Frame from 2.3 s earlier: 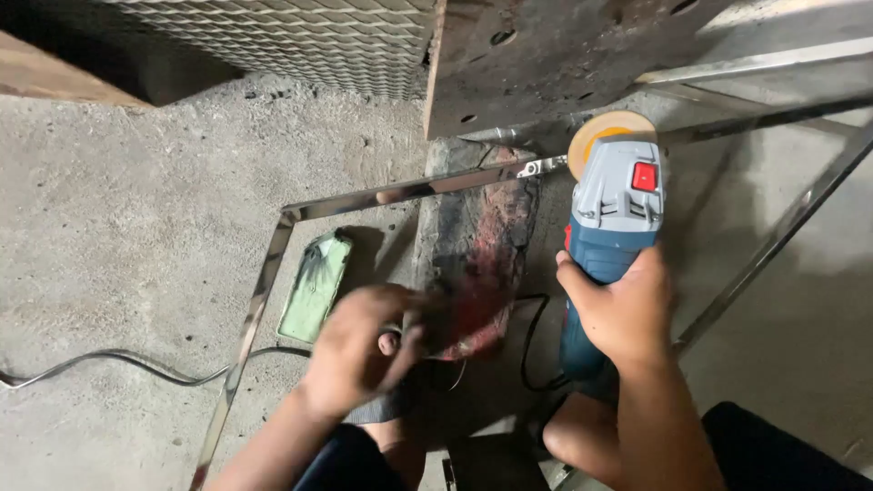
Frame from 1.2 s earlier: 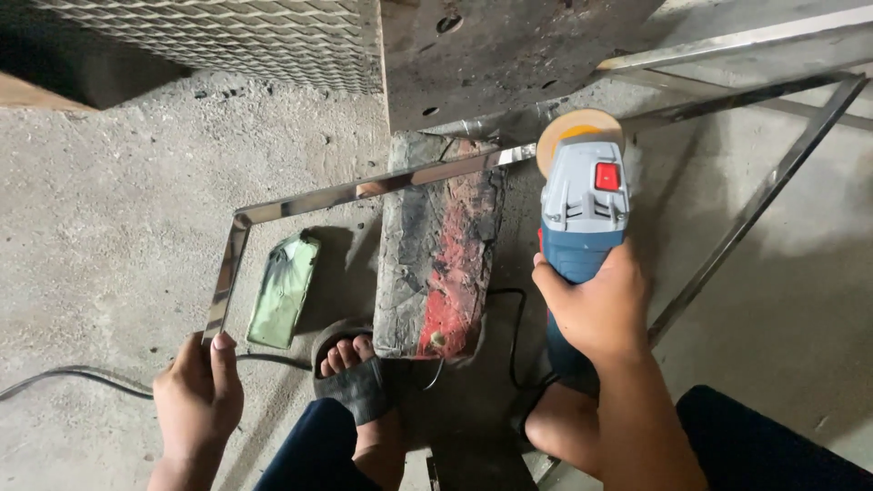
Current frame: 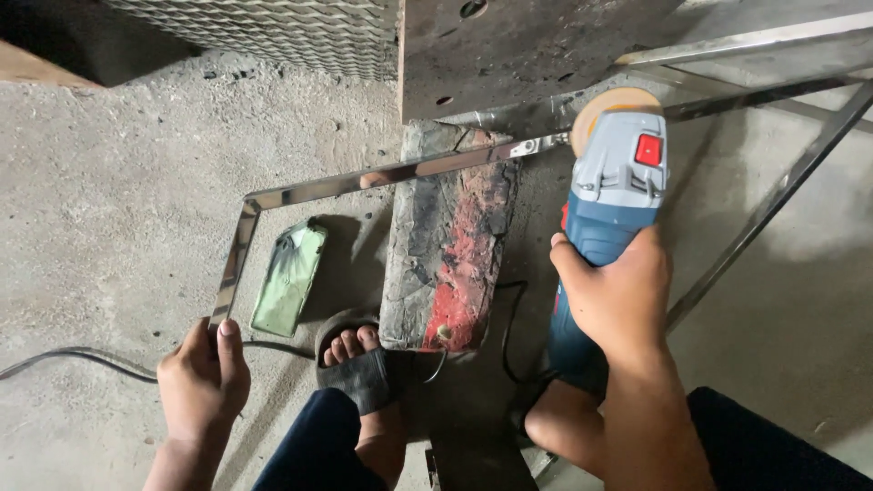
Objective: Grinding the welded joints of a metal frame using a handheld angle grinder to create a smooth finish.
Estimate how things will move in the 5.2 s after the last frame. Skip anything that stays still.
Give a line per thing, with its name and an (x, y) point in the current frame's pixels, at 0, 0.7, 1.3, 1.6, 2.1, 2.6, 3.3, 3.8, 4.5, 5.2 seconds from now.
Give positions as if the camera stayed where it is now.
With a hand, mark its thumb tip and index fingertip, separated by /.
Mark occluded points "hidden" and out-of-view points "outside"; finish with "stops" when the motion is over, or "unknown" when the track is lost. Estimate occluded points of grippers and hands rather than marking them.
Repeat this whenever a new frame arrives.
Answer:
blue and grey angle grinder: (607, 229) (589, 237) (575, 238) (555, 244) (535, 249) (540, 244) (502, 256) (504, 285) (395, 278) (775, 152)
shiny rectangular metal frame: (532, 146) (529, 146) (525, 149) (506, 152) (491, 157) (493, 156) (548, 138) (557, 136) (511, 151) (507, 110)
left hand: (226, 328)/(219, 357) (226, 326)/(222, 357) (226, 327)/(224, 357) (228, 326)/(225, 355) (232, 326)/(227, 354) (231, 325)/(227, 358) (231, 323)/(227, 355) (230, 325)/(225, 356) (234, 324)/(229, 354) (242, 287)/(235, 324)
right hand: (561, 238)/(607, 235) (545, 250)/(595, 241) (532, 255)/(581, 230) (514, 261)/(561, 230) (494, 267)/(548, 229) (495, 263)/(540, 233) (462, 274)/(510, 245) (454, 291)/(503, 259) (372, 301)/(413, 278) (707, 186)/(723, 130)

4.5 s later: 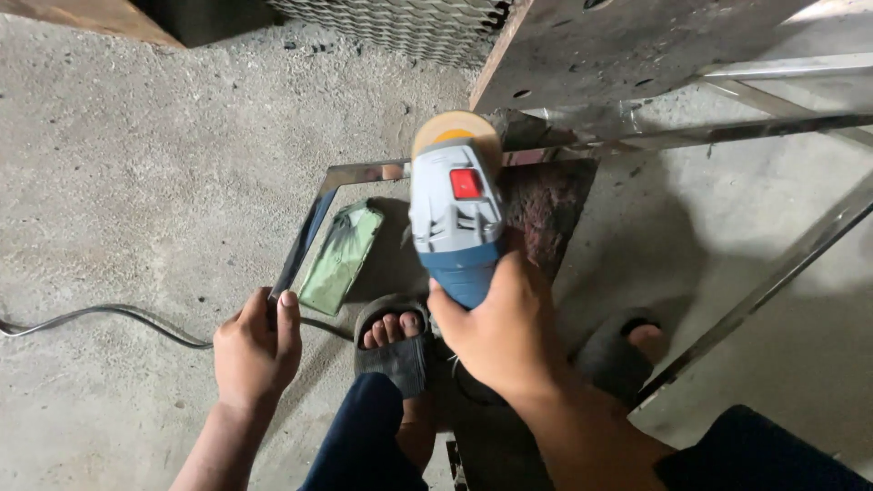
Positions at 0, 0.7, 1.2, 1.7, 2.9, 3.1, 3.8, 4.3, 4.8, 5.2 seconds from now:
blue and grey angle grinder: (464, 266) outside (811, 135) (703, 216) (675, 225) (669, 223) (660, 217) (652, 223) (691, 218) (690, 214)
shiny rectangular metal frame: (587, 150) (597, 110) (683, 127) stops
left hand: (287, 297)/(278, 326) (297, 261)/(285, 297) (392, 271)/(375, 229) (714, 324)/(656, 271) (679, 337)/(644, 245) (674, 335)/(642, 245) (681, 329)/(637, 240) (667, 332)/(628, 243) (689, 325)/(643, 234) (678, 323)/(640, 229)
right hand: (439, 286)/(481, 268) (815, 202)/(832, 147) (780, 167)/(792, 132) (671, 242)/(690, 201) (668, 225)/(674, 207) (663, 227)/(669, 206) (649, 217)/(656, 206) (648, 226)/(655, 209) (685, 221)/(690, 202) (686, 212)/(695, 221)

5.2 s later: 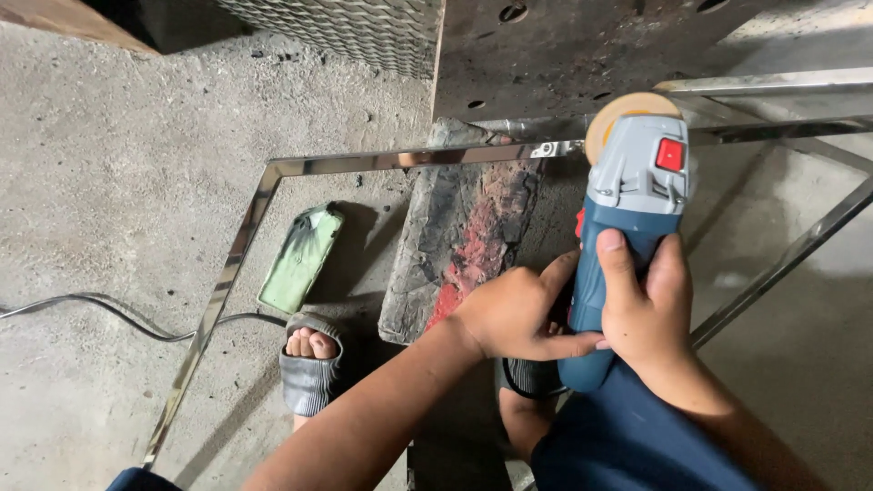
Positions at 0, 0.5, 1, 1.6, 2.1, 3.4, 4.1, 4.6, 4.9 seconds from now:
blue and grey angle grinder: (623, 236) (614, 239) (599, 242) (590, 239) (566, 245) (545, 248) (526, 248) (528, 257) (513, 250)
left hand: (603, 343)/(580, 249) (599, 348)/(570, 261) (595, 350)/(565, 268) (570, 355)/(552, 261) (576, 360)/(540, 272) (541, 356)/(517, 268) (540, 351)/(502, 274) (539, 356)/(506, 280) (532, 348)/(496, 280)
right hand: (617, 233)/(633, 243) (601, 235)/(622, 230) (586, 242)/(606, 237) (589, 244)/(603, 234) (546, 246)/(570, 242) (535, 249)/(552, 253) (512, 246)/(535, 242) (513, 263)/(538, 246) (496, 256)/(523, 239)

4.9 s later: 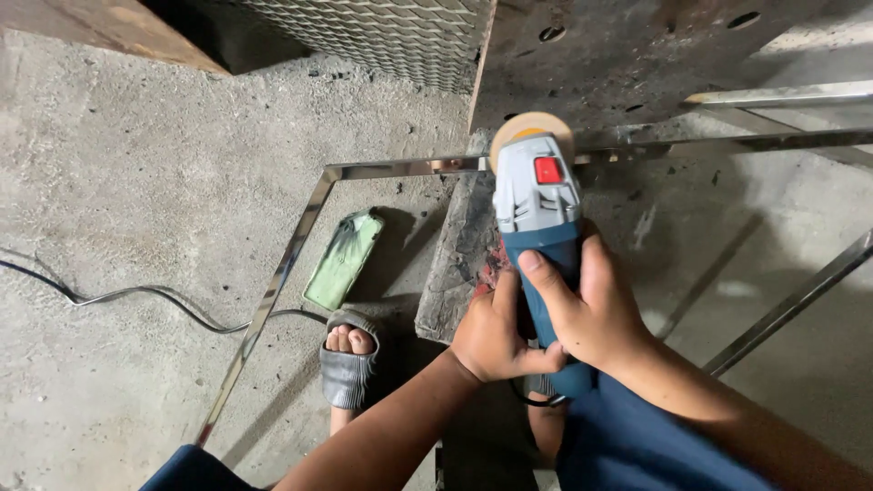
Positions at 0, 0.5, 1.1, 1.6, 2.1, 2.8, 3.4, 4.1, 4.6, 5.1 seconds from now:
blue and grey angle grinder: (544, 248) (520, 248) (532, 246) (517, 248) (519, 247) (522, 251) (580, 280) (507, 265) (489, 263) (477, 259)
shiny rectangular metal frame: (603, 155) (603, 155) (603, 155) (603, 155) (603, 155) (603, 155) (603, 155) (578, 175) (560, 178) (559, 178)
left hand: (562, 344)/(527, 278) (554, 341)/(507, 276) (563, 337)/(513, 282) (562, 342)/(509, 280) (559, 344)/(509, 278) (556, 334)/(510, 287) (291, 329)/(269, 295) (304, 339)/(276, 323) (300, 346)/(278, 323) (299, 347)/(279, 318)
right hand: (529, 252)/(555, 238) (509, 249)/(536, 237) (521, 252)/(540, 232) (497, 252)/(524, 228) (505, 256)/(534, 236) (503, 258)/(524, 219) (541, 304)/(549, 294) (476, 273)/(520, 259) (462, 285)/(508, 266) (449, 276)/(493, 267)

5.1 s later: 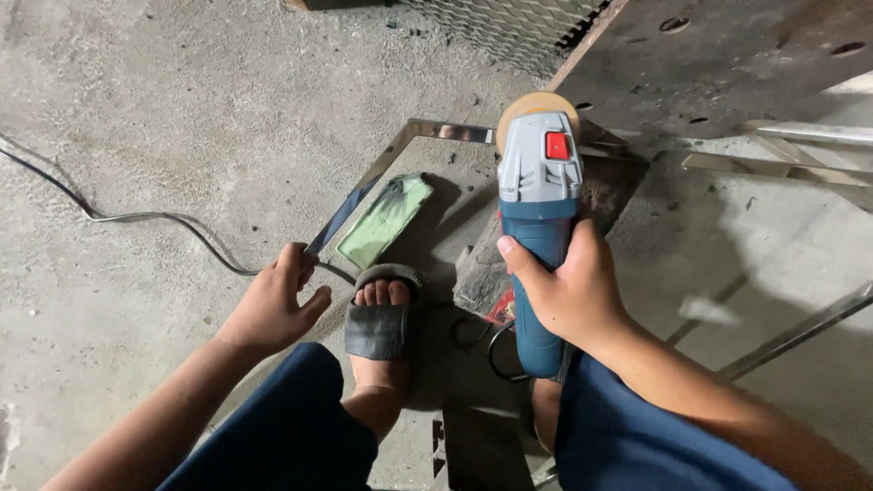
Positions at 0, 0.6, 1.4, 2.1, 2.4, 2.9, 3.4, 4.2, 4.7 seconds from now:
blue and grey angle grinder: (539, 229) (729, 233) (857, 260) (829, 247) (833, 246) (827, 248) (820, 253) (871, 290) (863, 301)
shiny rectangular metal frame: (655, 157) (695, 151) (632, 144) (619, 148) (615, 148) (615, 149) (619, 148) (666, 149) (666, 149)
left hand: (328, 294)/(313, 262) (324, 285)/(306, 270) (261, 277)/(245, 271) (254, 271)/(236, 261) (254, 270)/(235, 269) (255, 272)/(239, 268) (258, 274)/(244, 272) (435, 241)/(381, 190) (419, 239)/(364, 208)
right hand: (509, 241)/(550, 240) (695, 224)/(707, 224) (797, 258)/(821, 244) (779, 248)/(811, 250) (785, 246)/(815, 243) (779, 247)/(827, 253) (772, 254)/(820, 257) (800, 281)/(817, 294) (790, 296)/(805, 305)

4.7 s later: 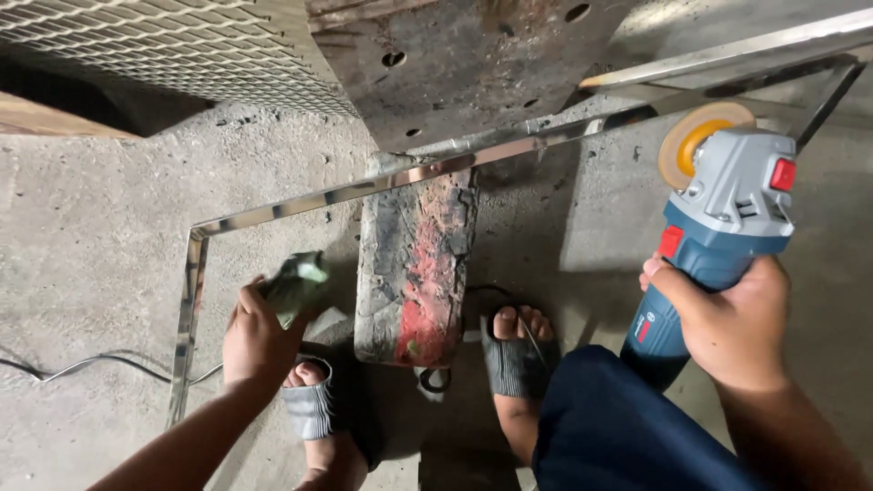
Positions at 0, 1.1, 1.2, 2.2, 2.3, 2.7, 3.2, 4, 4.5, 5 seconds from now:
blue and grey angle grinder: (715, 248) (690, 283) (691, 281) (666, 273) (663, 273) (654, 268) (650, 265) (633, 272) (626, 270) (626, 271)
green polishing compound bar: (289, 291) (467, 227) (473, 223) (475, 204) (474, 205) (468, 200) (464, 194) (449, 206) (432, 216) (429, 220)
left hand: (320, 306)/(263, 293) (478, 261)/(448, 216) (484, 255)/(456, 204) (490, 238)/(458, 190) (491, 237)/(460, 190) (486, 234)/(451, 193) (477, 230)/(446, 182) (468, 240)/(423, 214) (416, 223)/(402, 216) (411, 222)/(403, 228)
right hand: (650, 262)/(665, 268) (671, 299)/(652, 275) (669, 297)/(651, 273) (644, 284)/(627, 272) (640, 284)/(625, 270) (636, 280)/(621, 269) (633, 278)/(621, 266) (616, 285)/(603, 275) (610, 284)/(593, 271) (612, 280)/(580, 266)

